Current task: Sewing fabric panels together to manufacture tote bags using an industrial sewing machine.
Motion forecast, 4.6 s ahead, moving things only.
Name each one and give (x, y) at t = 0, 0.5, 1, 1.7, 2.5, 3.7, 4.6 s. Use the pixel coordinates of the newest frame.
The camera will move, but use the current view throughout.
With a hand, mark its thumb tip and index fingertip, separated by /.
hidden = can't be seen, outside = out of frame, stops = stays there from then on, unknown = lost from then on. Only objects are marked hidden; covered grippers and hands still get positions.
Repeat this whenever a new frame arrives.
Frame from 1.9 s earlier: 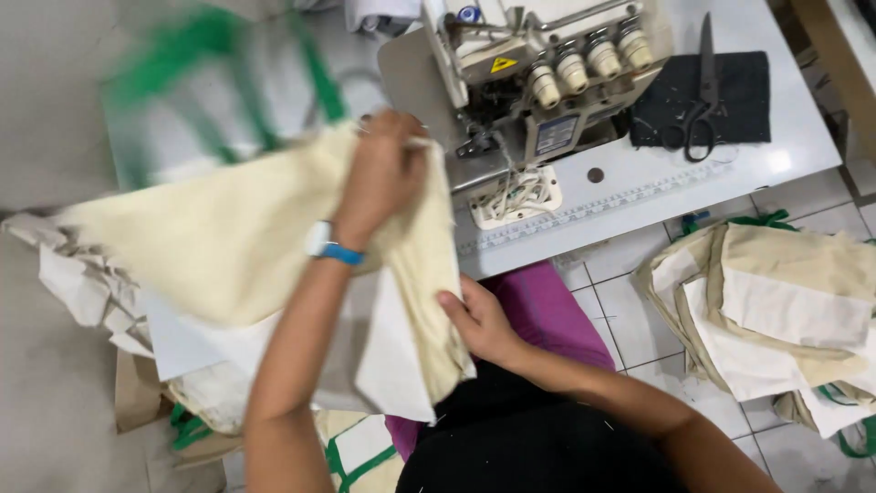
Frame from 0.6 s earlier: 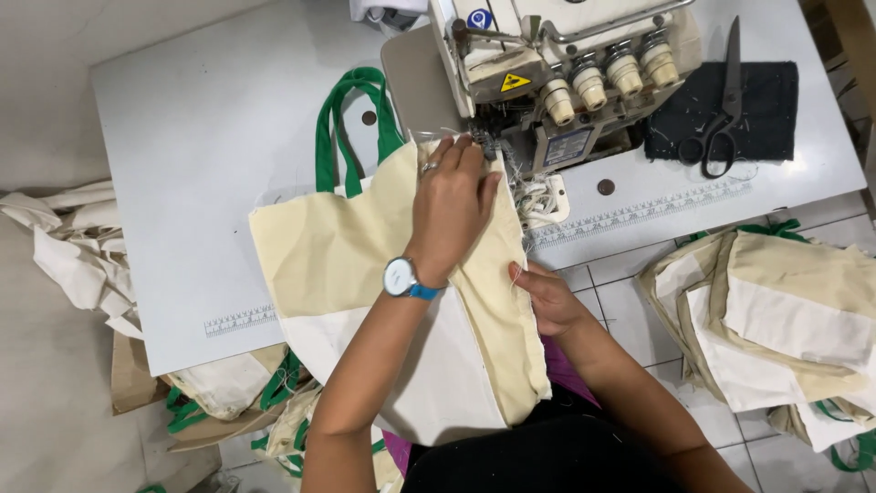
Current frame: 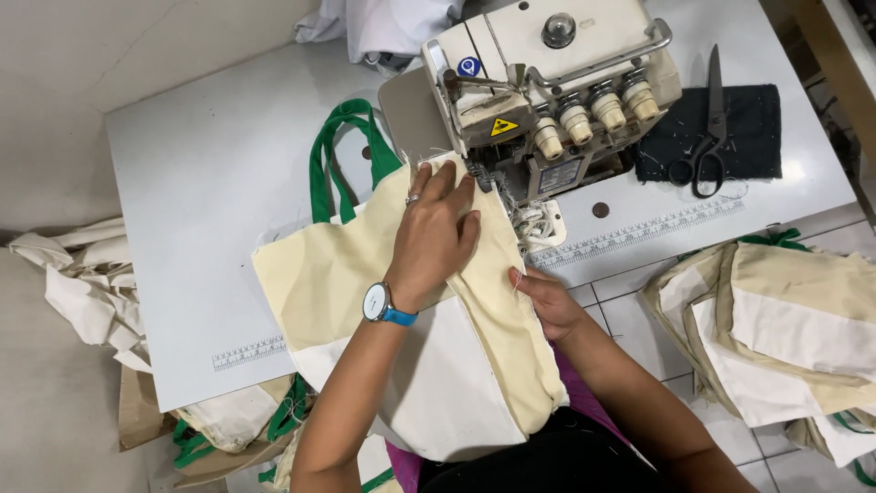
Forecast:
cream and white tote bag with green handles: (404, 304) (410, 287) (395, 273) (369, 240) (390, 239) (369, 209) (355, 184)
left hand: (475, 218)/(473, 179) (325, 279)/(280, 281) (258, 311)/(241, 285) (257, 228)/(212, 205) (509, 328)/(524, 287) (470, 200)/(460, 164) (485, 242)/(483, 235)
right hand: (513, 275)/(486, 275) (504, 274)/(481, 279) (520, 277)/(492, 274) (499, 269)/(486, 274) (497, 296)/(498, 270) (499, 235)/(488, 235) (505, 230)/(498, 217)

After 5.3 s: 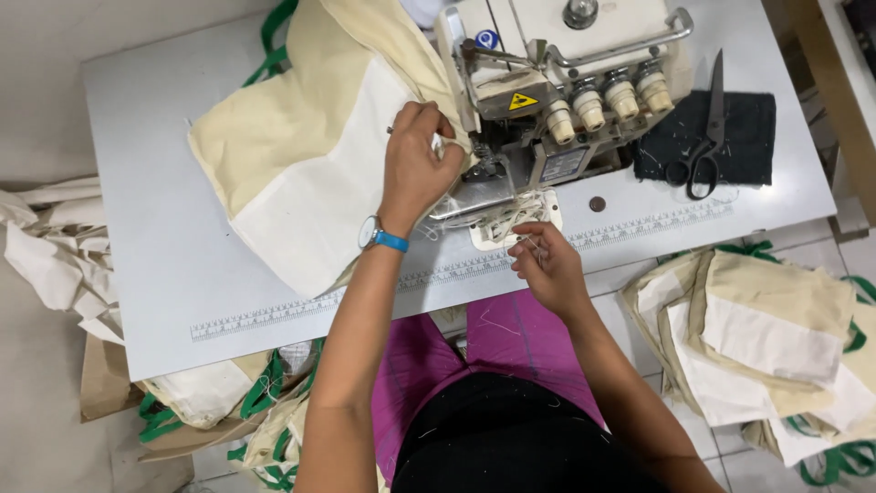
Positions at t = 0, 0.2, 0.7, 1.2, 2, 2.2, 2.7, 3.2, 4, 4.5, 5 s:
cream and white tote bag with green handles: (328, 144) (316, 158) (316, 190) (339, 240) (404, 294) (414, 289) (415, 275) (404, 254) (404, 238) (399, 232) (394, 215)
left hand: (448, 147)/(446, 139) (441, 137)/(437, 128) (413, 156)/(415, 111) (439, 179)/(462, 164) (467, 176)/(475, 153) (464, 174)/(476, 149) (449, 151)/(462, 128) (442, 114)/(449, 86) (480, 218)/(479, 192) (475, 206)/(476, 180) (466, 178)/(468, 151)
right hand: (520, 248)/(515, 231) (500, 251)/(494, 236) (410, 257)/(407, 255) (430, 284)/(413, 286) (513, 234)/(497, 231) (506, 238)/(491, 240) (509, 218)/(512, 202) (496, 236)/(519, 209) (499, 250)/(494, 252) (496, 237)/(492, 242) (497, 215)/(492, 223)

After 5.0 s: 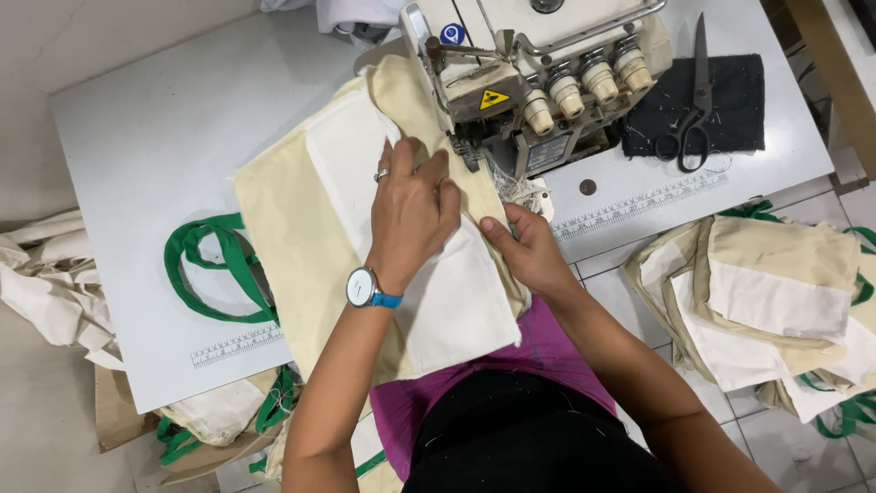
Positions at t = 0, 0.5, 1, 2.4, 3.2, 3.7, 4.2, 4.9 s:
cream and white tote bag with green handles: (376, 226) (362, 201) (360, 188) (350, 168) (331, 150) (318, 145) (299, 196) (303, 229)
left hand: (446, 181)/(445, 152) (426, 129)/(424, 105) (496, 281)/(490, 255) (478, 231)/(487, 220) (463, 223)/(469, 208) (439, 166)/(444, 159) (409, 143)/(411, 132) (396, 157)/(415, 152)
right hand: (481, 215)/(477, 224) (482, 216)/(476, 221) (490, 249)/(484, 250) (495, 223)/(506, 210) (487, 205)/(481, 195) (525, 192)/(526, 179) (497, 212)/(496, 189) (411, 249)/(402, 257)

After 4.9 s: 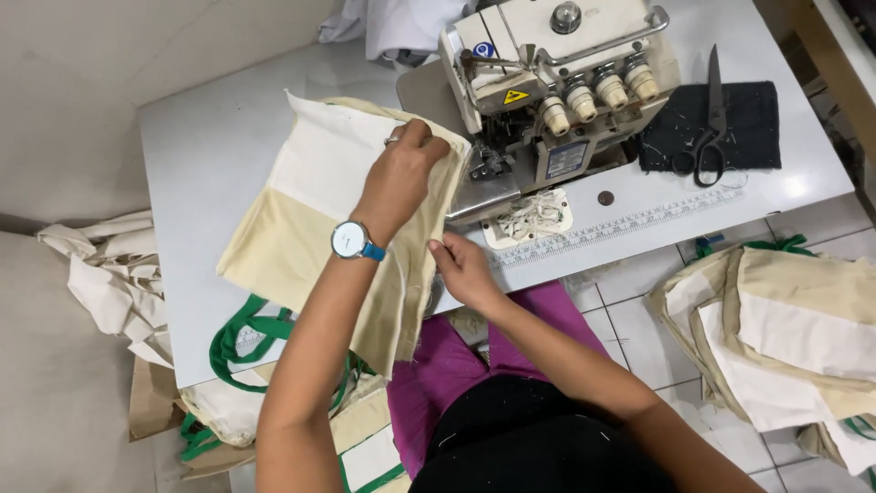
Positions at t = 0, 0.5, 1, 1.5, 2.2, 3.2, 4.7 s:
cream and white tote bag with green handles: (342, 219) (418, 300) (425, 286) (429, 274) (425, 242) (417, 214) (376, 159)
left hand: (429, 157)/(445, 154) (480, 206)/(484, 195) (478, 174)/(482, 163) (471, 191)/(481, 172) (448, 136)/(456, 121) (337, 263)/(318, 251) (515, 219)/(511, 207)
right hand: (437, 244)/(428, 253) (505, 281)/(490, 279) (518, 249)/(505, 247) (510, 250)/(505, 250) (508, 207)/(498, 207) (513, 257)/(510, 254) (515, 224)/(504, 235)

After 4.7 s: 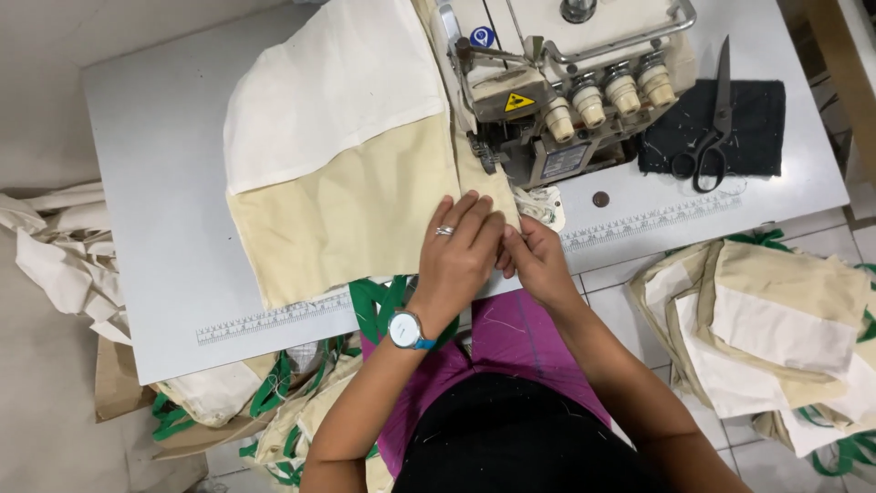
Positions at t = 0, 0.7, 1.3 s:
cream and white tote bag with green handles: (359, 153) (336, 126) (313, 136)
left hand: (509, 229)/(505, 215) (479, 172)/(468, 155) (415, 152)/(417, 110)
right hand: (507, 228)/(494, 238) (581, 206)/(570, 208) (686, 156)/(708, 163)

